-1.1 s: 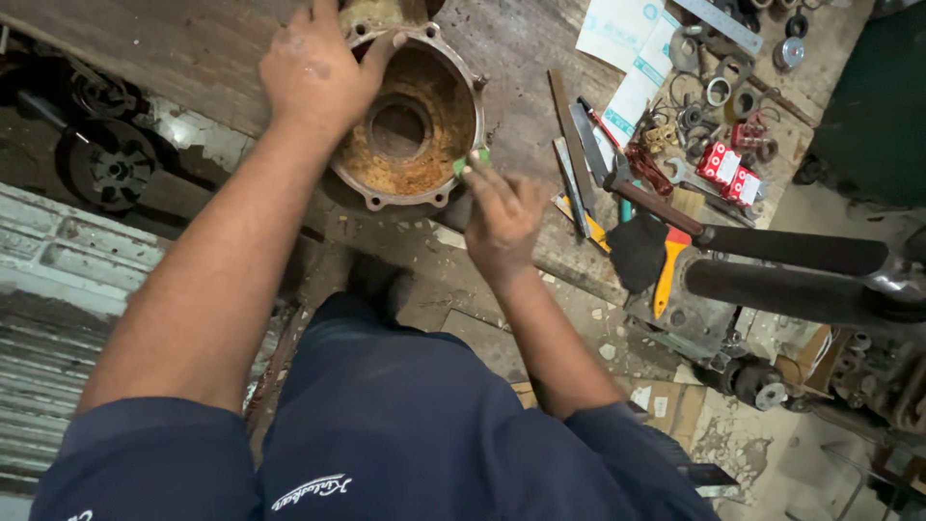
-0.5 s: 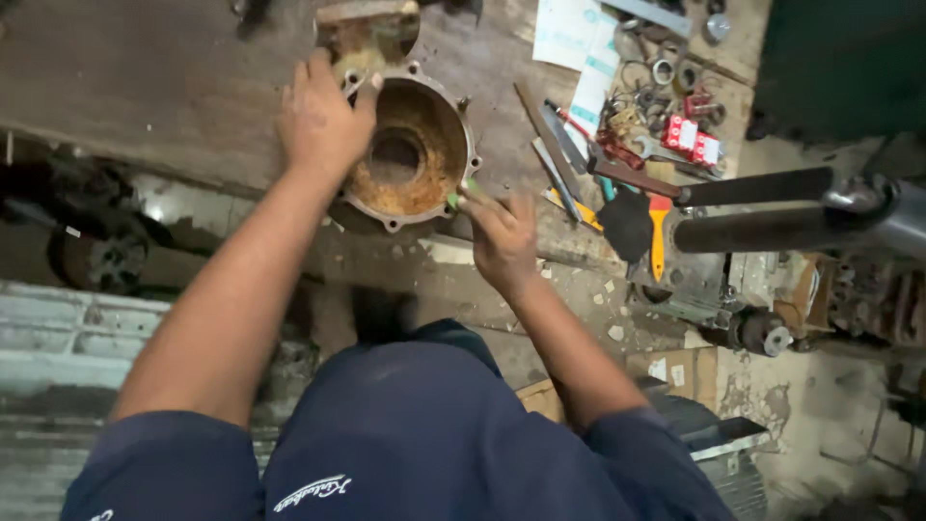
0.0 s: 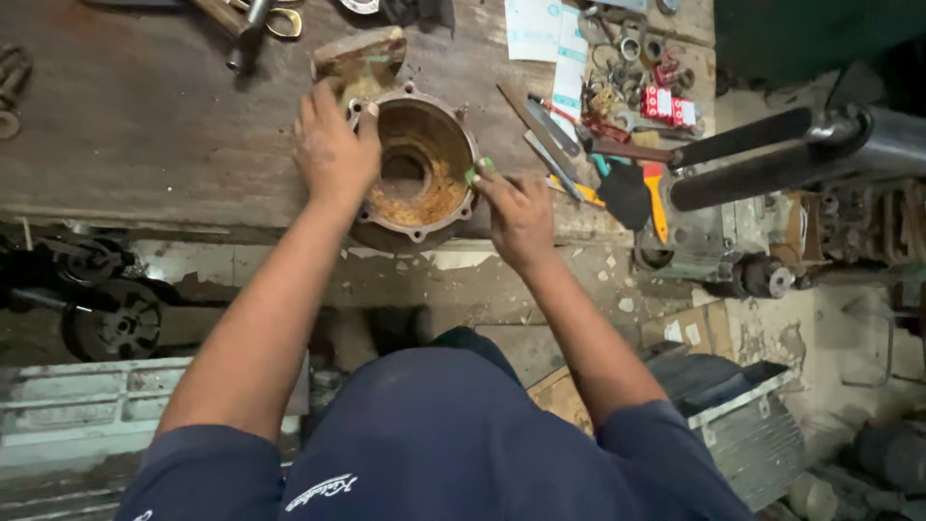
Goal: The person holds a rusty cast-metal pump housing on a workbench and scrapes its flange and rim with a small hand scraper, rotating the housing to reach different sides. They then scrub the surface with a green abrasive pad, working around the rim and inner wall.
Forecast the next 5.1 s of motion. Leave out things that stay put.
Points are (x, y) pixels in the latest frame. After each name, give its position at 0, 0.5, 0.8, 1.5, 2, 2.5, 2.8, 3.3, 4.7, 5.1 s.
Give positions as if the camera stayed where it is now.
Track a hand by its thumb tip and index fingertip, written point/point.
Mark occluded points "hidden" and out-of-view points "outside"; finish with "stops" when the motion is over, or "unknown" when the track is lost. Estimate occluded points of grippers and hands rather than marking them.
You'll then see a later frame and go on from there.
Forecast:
green abrasive pad: (476, 172) (481, 171) (460, 158) (458, 166) (462, 160) (456, 149) (481, 164) (446, 187) (462, 198) (465, 191)
left hand: (370, 112)/(332, 82) (376, 111)/(337, 80) (375, 102)/(334, 73) (360, 95)/(320, 65) (354, 94)/(308, 66) (349, 97)/(309, 72) (348, 100)/(314, 74) (349, 102)/(315, 77) (357, 107)/(317, 82) (355, 110)/(308, 80)
right hand: (490, 193)/(475, 176) (500, 194)/(479, 176) (485, 197)/(469, 172) (484, 198)/(463, 172) (479, 194)/(462, 171) (478, 186)/(463, 161) (498, 189)/(490, 168) (461, 217)/(445, 197) (472, 222)/(456, 209) (481, 210)/(462, 201)

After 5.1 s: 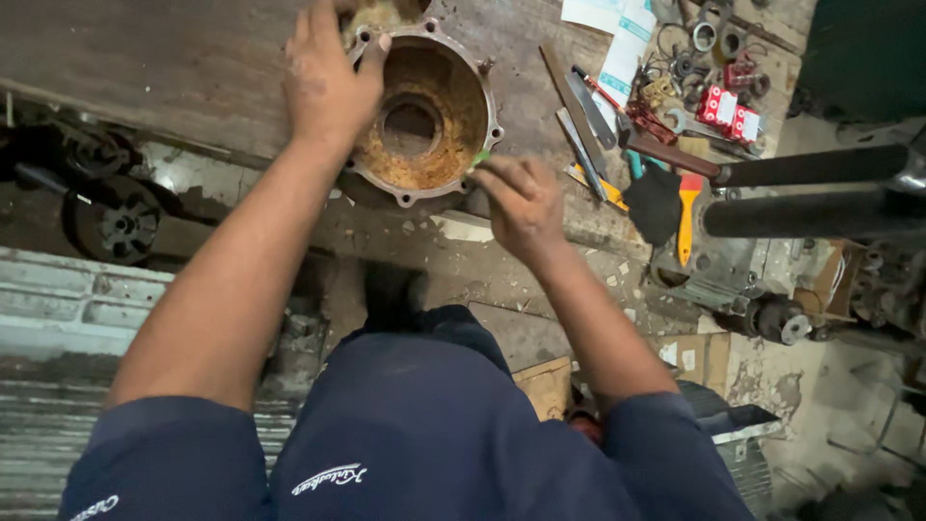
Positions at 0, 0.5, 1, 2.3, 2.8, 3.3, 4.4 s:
green abrasive pad: (479, 161) (484, 146) (478, 147) (484, 135) (477, 153) (486, 135) (483, 140)
left hand: (380, 44)/outside (373, 45)/(323, 16) (374, 33)/(325, 20) (372, 42)/(319, 16) (370, 43)/(317, 15) (367, 45)/(317, 11) (368, 45)/(315, 7)
right hand: (492, 186)/(473, 172) (495, 178)/(474, 163) (503, 169)/(478, 158) (475, 185)/(495, 145) (503, 174)/(481, 166) (483, 182)/(482, 166) (498, 156)/(480, 148)

